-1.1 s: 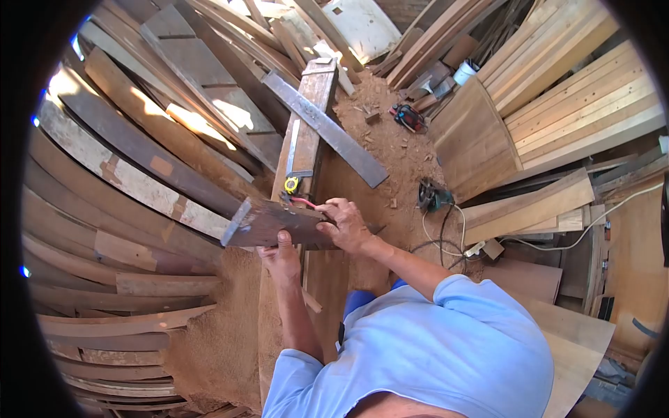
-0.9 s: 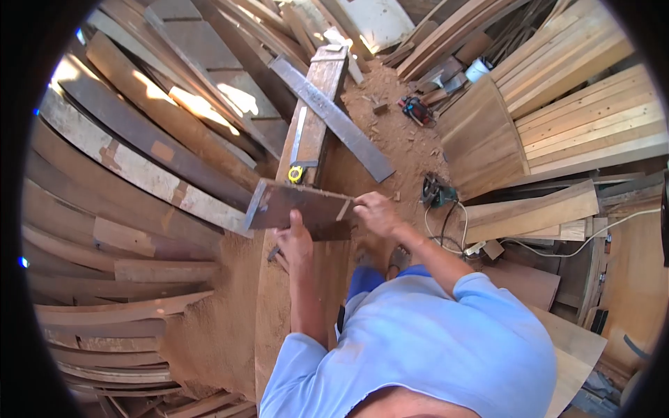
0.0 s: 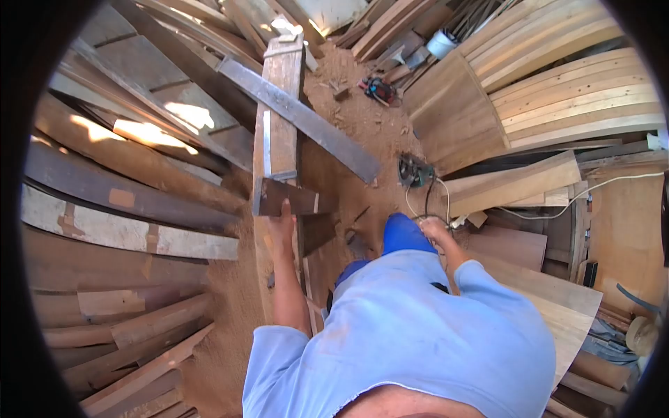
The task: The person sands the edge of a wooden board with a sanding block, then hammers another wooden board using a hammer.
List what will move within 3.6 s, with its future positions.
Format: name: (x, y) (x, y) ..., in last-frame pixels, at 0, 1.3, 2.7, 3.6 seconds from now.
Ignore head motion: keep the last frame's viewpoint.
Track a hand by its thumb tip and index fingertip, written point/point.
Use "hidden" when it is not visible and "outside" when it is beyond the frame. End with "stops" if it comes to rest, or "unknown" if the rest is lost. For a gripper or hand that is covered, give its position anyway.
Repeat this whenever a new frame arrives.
left hand: (286, 200)/(277, 195) (280, 194)/(271, 188) (353, 272)/(349, 264) (362, 237)/(357, 233)
right hand: (418, 223)/(422, 227) (411, 220)/(416, 221) (397, 311)/(366, 318) (441, 250)/(438, 255)

